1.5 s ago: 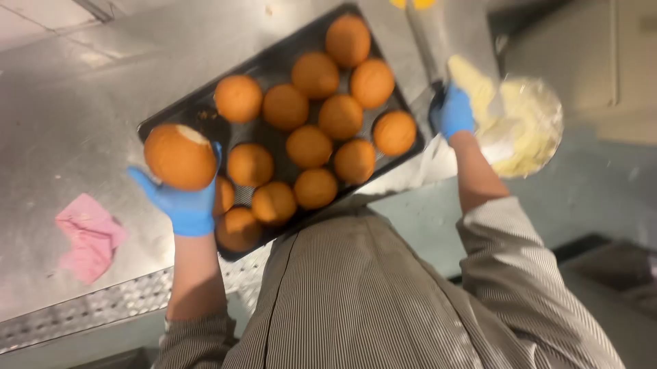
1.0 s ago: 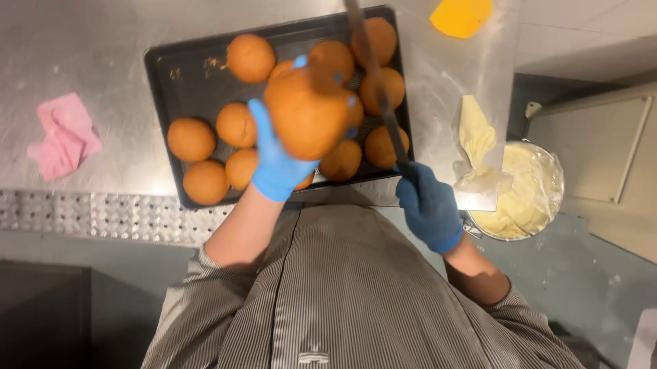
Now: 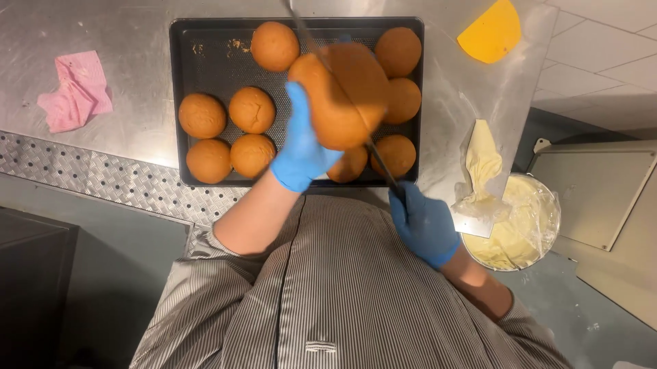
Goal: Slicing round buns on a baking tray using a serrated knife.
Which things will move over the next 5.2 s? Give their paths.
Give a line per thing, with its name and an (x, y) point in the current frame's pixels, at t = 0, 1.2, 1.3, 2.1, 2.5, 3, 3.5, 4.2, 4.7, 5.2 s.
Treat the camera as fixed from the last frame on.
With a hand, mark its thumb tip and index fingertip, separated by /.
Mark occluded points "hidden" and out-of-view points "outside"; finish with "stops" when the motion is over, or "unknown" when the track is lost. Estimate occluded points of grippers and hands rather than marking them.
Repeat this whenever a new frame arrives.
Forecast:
long serrated knife: (349, 105) (367, 105) (363, 104) (353, 112) (377, 106) (362, 102) (352, 95) (314, 81) (406, 70) (466, 60)
round golden bun: (344, 97) (355, 116) (351, 112) (352, 117) (323, 102) (339, 88) (333, 84) (244, 48) (201, 40) (201, 40)
round golden bun: (274, 46) (274, 46) (274, 46) (274, 46) (274, 46) (274, 46) (274, 46) (274, 46) (274, 46) (342, 92)
left hand: (301, 88)/(351, 77) (317, 108)/(358, 90) (309, 101)/(351, 84) (275, 101)/(345, 81) (271, 82)/(337, 60) (299, 92)/(335, 72) (297, 83)/(332, 66) (230, 54)/(234, 49) (283, 76)/(265, 21) (323, 115)/(330, 47)
right hand: (394, 199)/(399, 188) (402, 193)/(409, 187) (403, 195)/(408, 189) (402, 195)/(408, 186) (409, 201)/(406, 190) (397, 201)/(402, 195) (383, 183)/(389, 179) (367, 146)/(372, 141) (423, 149)/(426, 149) (437, 135)/(441, 118)

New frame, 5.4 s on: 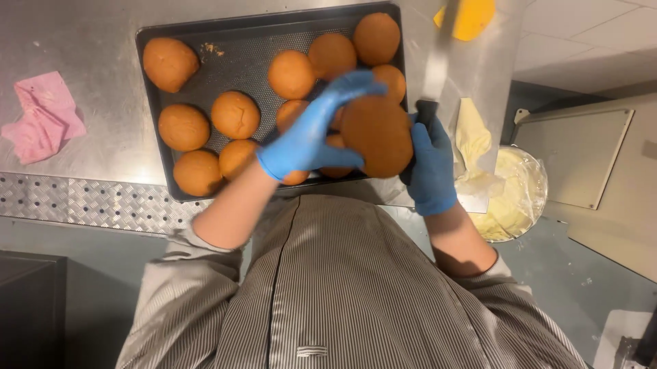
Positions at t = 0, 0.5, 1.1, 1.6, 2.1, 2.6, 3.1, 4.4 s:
long serrated knife: (437, 62) (343, 98) (342, 111) (344, 107) (369, 108) (336, 109) (350, 111) (371, 106)
round golden bun: (377, 135) (325, 108) (327, 107) (344, 114) (332, 111) (309, 95) (342, 118) (343, 92)
left hand: (364, 166)/(371, 86) (275, 112)/(323, 78) (296, 126)/(327, 100) (305, 130)/(338, 99) (288, 105)/(333, 79) (268, 93)/(316, 68) (286, 115)/(333, 92) (304, 90)/(339, 73)
right hand: (412, 127)/(409, 107) (386, 179)/(389, 171) (389, 202)/(395, 196) (386, 195)/(393, 192) (404, 202)/(409, 197) (395, 202)/(403, 200) (392, 204)/(397, 199) (400, 194)/(403, 186)

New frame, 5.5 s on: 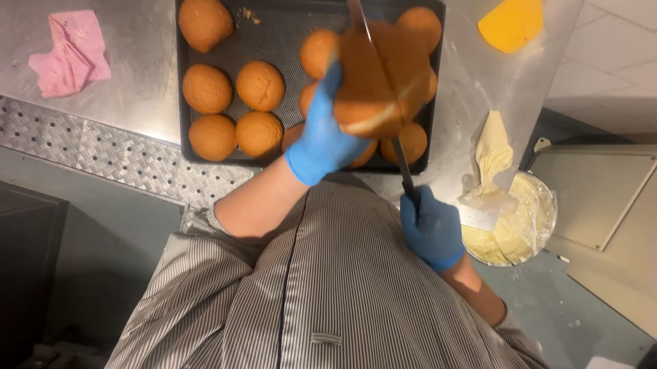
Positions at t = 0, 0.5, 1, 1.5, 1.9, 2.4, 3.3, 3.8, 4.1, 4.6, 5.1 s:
long serrated knife: (387, 94) (372, 85) (492, 103) (497, 95) (435, 82) (395, 76) (404, 108) (396, 104) (403, 109) (418, 113) (412, 109)
round golden bun: (381, 80) (326, 39) (282, 35) stops
round golden bun: (319, 53) (319, 53) (319, 53) (368, 86) (386, 143) (379, 156) (425, 109) (445, 122) (448, 141) (433, 127) (435, 137)
round golden bun: (386, 42) (386, 42) (386, 42) (407, 85) (410, 160) (405, 162) (403, 172) stops
left hand: (339, 74)/(379, 63) (303, 34)/(299, 15) (334, 83)/(332, 34) (341, 96)/(346, 60) (364, 120)/(370, 107) (345, 137)/(366, 129) (361, 92)/(397, 80) (351, 98)/(406, 79) (365, 123)/(405, 102) (368, 102)/(408, 88) (379, 116)/(417, 101)
right hand: (406, 197)/(412, 194) (406, 167)/(402, 167) (477, 179)/(469, 174) (467, 163)/(466, 162) (411, 141)/(426, 137) (410, 140)/(419, 140) (428, 189)/(437, 183) (426, 205)/(432, 198) (439, 204)/(444, 204) (444, 209)/(452, 205) (429, 195)/(436, 193)

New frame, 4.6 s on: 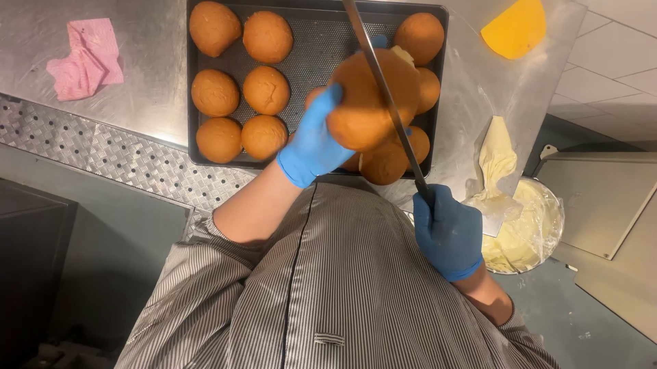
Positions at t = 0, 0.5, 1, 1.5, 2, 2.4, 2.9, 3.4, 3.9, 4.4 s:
long serrated knife: (389, 103) (384, 99) (374, 111) (391, 103) (393, 100) (379, 99) (368, 85) (449, 79) (512, 104) (569, 129)
round golden bun: (373, 99) (385, 115) (360, 94) (363, 98) (385, 98) (372, 84) (359, 71) (325, 48) (317, 34) (317, 34)
round golden bun: (419, 37) (419, 37) (419, 37) (419, 37) (419, 37) (419, 37) (419, 37) (419, 37) (419, 37) (453, 39)
left hand: (333, 89)/(375, 76) (348, 104)/(388, 91) (290, 81)/(361, 76) (319, 76)/(374, 67) (350, 91)/(388, 89) (329, 74)/(376, 64) (319, 75)/(340, 54) (318, 37)/(306, 23) (345, 44)/(342, 6) (428, 69)/(440, 13)
right hand: (418, 197)/(426, 193) (403, 184)/(411, 182) (415, 191)/(423, 189) (412, 195)/(415, 186) (404, 190)/(412, 188) (395, 182)/(405, 181) (399, 166)/(407, 165) (455, 153)/(451, 157) (497, 180)/(490, 186) (518, 200)/(515, 196)

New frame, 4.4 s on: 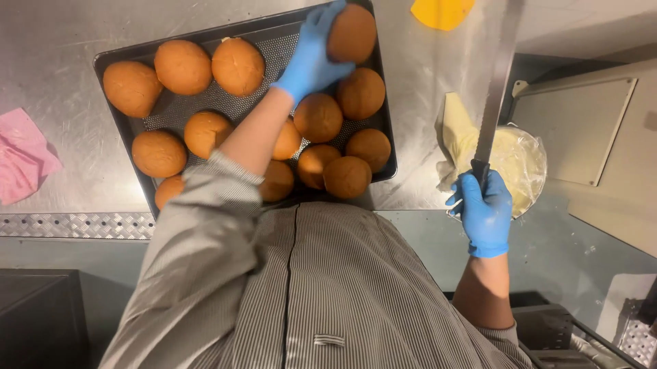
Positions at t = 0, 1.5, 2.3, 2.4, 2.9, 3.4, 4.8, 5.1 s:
long serrated knife: (497, 92) (293, 122) (280, 134) (299, 128) (298, 131) (283, 131) (300, 123) (303, 122)
round golden bun: (351, 34) (263, 162) (218, 150) (221, 154) (255, 158) (237, 148) (258, 146) (274, 135)
left hand: (348, 61)/(338, 2) (246, 162)/(280, 120) (182, 137)/(231, 104) (184, 140)/(227, 103) (224, 141)/(271, 115) (200, 137)/(248, 104) (217, 142)/(271, 112) (233, 128)/(284, 103)
right hand: (466, 176)/(464, 172) (338, 206)/(344, 197) (344, 214)/(351, 207) (352, 218)/(355, 209) (343, 207)/(349, 203) (343, 215)/(350, 210) (349, 208)/(354, 201) (349, 206)/(352, 200)

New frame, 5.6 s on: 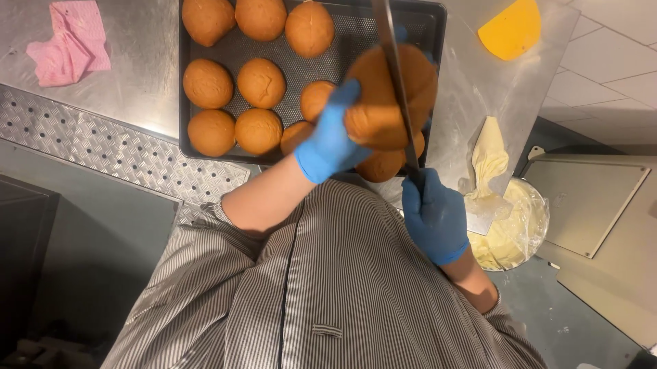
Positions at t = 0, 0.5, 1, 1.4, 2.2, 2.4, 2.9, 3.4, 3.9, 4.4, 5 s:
long serrated knife: (400, 94) (371, 94) (379, 100) (393, 93) (471, 82) (467, 68) (505, 63) (369, 90) (356, 106) (367, 100) (389, 103)
round golden bun: (389, 96) (358, 69) (375, 88) (376, 62) (377, 35) stops
round golden bun: (424, 89) (424, 89) (424, 89) (424, 89) (424, 89) (424, 89) (422, 86) (345, 78) (338, 80) (357, 91) (358, 99)
left hand: (352, 84)/(387, 80) (313, 58)/(372, 47) (329, 73)/(370, 64) (361, 64)/(352, 35) (356, 68)/(345, 48) (400, 122)/(393, 99) (419, 131)/(422, 60) (298, 77)/(352, 52) (291, 83)/(352, 60) (315, 93)/(363, 70) (302, 87)/(358, 75)
right hand: (408, 184)/(414, 181) (401, 194)/(408, 188) (402, 196)/(407, 195) (417, 164)/(412, 174) (440, 139)/(442, 137) (438, 118)/(443, 112) (468, 108)/(470, 92) (396, 171)/(399, 159) (392, 195)/(398, 188) (391, 195)/(399, 191) (422, 196)/(425, 190)

